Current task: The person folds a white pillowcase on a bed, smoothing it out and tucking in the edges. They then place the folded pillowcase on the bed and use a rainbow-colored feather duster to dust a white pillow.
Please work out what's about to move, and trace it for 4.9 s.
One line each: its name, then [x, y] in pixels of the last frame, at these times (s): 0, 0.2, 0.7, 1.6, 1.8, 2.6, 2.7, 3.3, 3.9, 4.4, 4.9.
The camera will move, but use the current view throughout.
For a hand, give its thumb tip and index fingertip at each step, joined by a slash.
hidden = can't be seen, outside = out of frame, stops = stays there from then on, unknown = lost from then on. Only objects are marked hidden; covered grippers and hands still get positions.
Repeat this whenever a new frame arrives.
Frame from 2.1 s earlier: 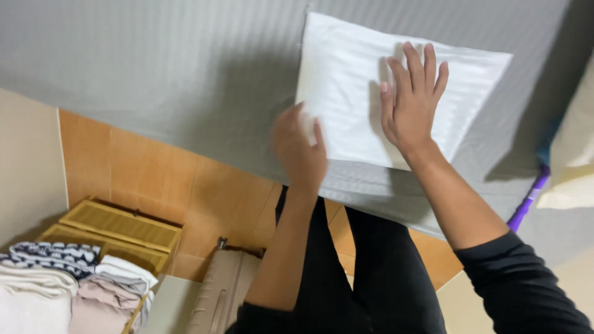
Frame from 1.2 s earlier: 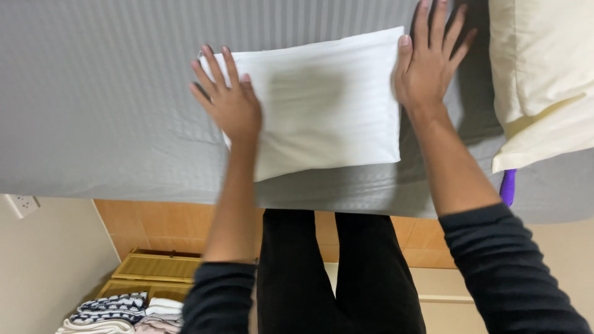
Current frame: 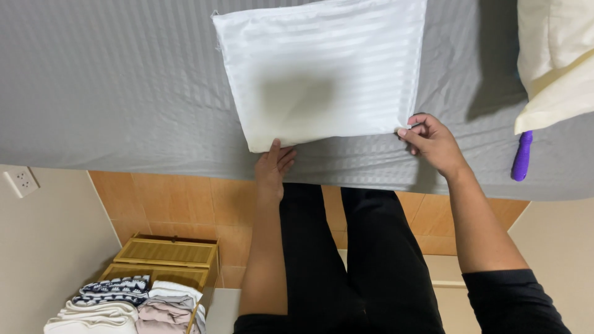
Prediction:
left hand: [275, 142]/[283, 147] [282, 138]/[289, 139] [266, 136]/[268, 136] [324, 131]/[323, 128] [333, 130]/[332, 128] [330, 132]/[331, 135] [324, 134]/[326, 136] [270, 138]/[276, 136] [256, 140]/[256, 140] [273, 139]/[264, 131] [269, 126]/[251, 104]
right hand: [402, 133]/[407, 126] [401, 127]/[407, 120] [402, 126]/[399, 132] [393, 120]/[386, 120] [373, 122]/[362, 125] [371, 123]/[361, 126] [380, 121]/[370, 124] [408, 115]/[396, 116] [418, 110]/[414, 113] [400, 115]/[408, 103] [350, 134]/[352, 100]

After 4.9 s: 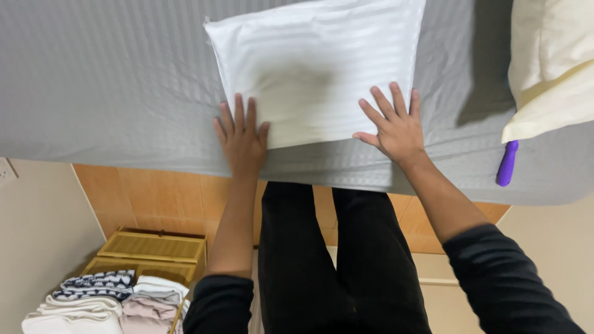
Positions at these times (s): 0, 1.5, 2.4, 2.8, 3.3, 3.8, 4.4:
white striped pillowcase: [318, 74] [318, 71] [310, 87] [297, 86] [316, 90] [301, 88] [288, 85]
left hand: [269, 120]/[252, 97] [402, 67]/[387, 59] [311, 28]/[310, 36] [252, 36]/[258, 38] [298, 137]/[295, 125] [267, 138]/[278, 128] [265, 97]/[268, 88]
right hand: [352, 132]/[356, 98] [405, 100]/[414, 106] [320, 163]/[322, 158] [272, 163]/[272, 160] [327, 159]/[355, 139] [333, 139]/[343, 128] [333, 139]/[338, 115]

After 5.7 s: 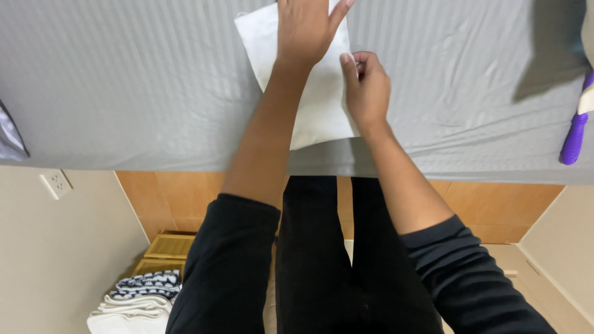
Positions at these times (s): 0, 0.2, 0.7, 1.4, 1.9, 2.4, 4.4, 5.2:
white striped pillowcase: [311, 76] [304, 76] [299, 80] [299, 74] [387, 36] [358, 59] [358, 70] [393, 82]
left hand: [348, 2]/[329, 0] outside [334, 0]/[309, 1] outside/[284, 8] [299, 67]/[313, 55] [309, 97]/[314, 104] outside [424, 25]/outside
right hand: [345, 58]/[350, 67] [349, 73]/[357, 82] [360, 123]/[371, 128] [375, 110]/[341, 114] [468, 97]/[430, 87] [406, 95]/[395, 108] unknown

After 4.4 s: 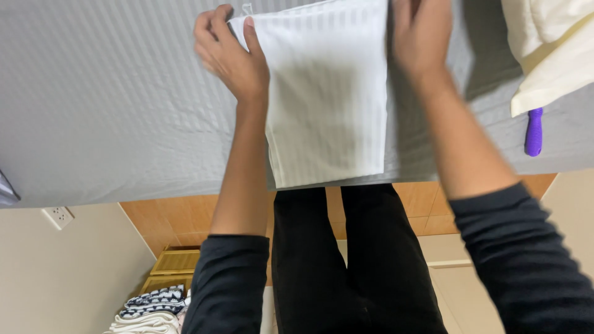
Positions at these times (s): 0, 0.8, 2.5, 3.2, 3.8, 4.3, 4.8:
white striped pillowcase: [322, 95] [360, 99] [360, 99] [360, 99] [364, 105] [359, 104] [360, 97]
left hand: [248, 16]/[238, 8] [383, 43]/[389, 8] [305, 45]/[290, 17] [316, 148]/[294, 150] [316, 171]/[309, 179] [311, 179]/[310, 180] [307, 150]/[302, 133]

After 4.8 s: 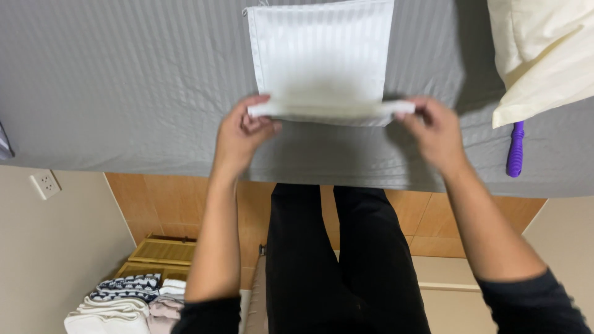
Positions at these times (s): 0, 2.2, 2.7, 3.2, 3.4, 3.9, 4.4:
white striped pillowcase: [321, 67] [291, 23] [292, 19] [297, 17] [314, 28] stops
right hand: [398, 115]/[400, 105] [367, 65]/[369, 71] [367, 74]/[369, 76] [374, 59]/[384, 49] [348, 45]/[366, 6] [328, 39]/[344, 1] [315, 13]/outside

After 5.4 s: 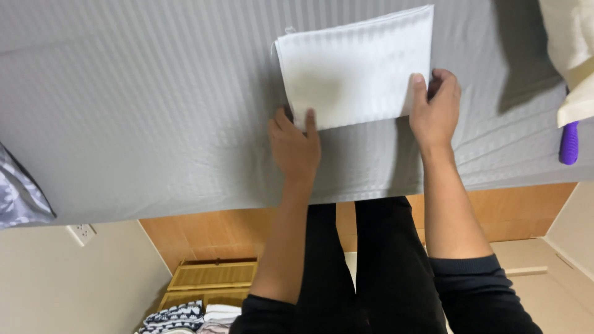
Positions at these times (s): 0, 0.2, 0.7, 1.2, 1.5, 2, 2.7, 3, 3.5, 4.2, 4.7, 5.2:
white striped pillowcase: [356, 71] [361, 70] [359, 81] [339, 85] [335, 80] [334, 81] [344, 98] [347, 128] [207, 178] [28, 159] [48, 148] [47, 149]
left hand: [308, 109]/[279, 106] [321, 110]/[293, 114] [315, 116]/[308, 117] [326, 124]/[324, 117] [299, 123]/[301, 116] [335, 123]/[341, 119] [286, 133]/[294, 132] [290, 149]/[293, 150] [143, 147]/[151, 147] outside [58, 198]/[69, 195] [116, 156]/[79, 145]
right hand: [416, 78]/[438, 70] [414, 94]/[427, 101] [418, 113]/[409, 119] [356, 125]/[347, 123] [388, 111]/[381, 106] [387, 120]/[378, 113] [401, 131]/[396, 127] [389, 163]/[388, 163] [218, 235]/[219, 239] [82, 234]/[106, 231] [91, 200]/[119, 201] [182, 193]/[183, 192]

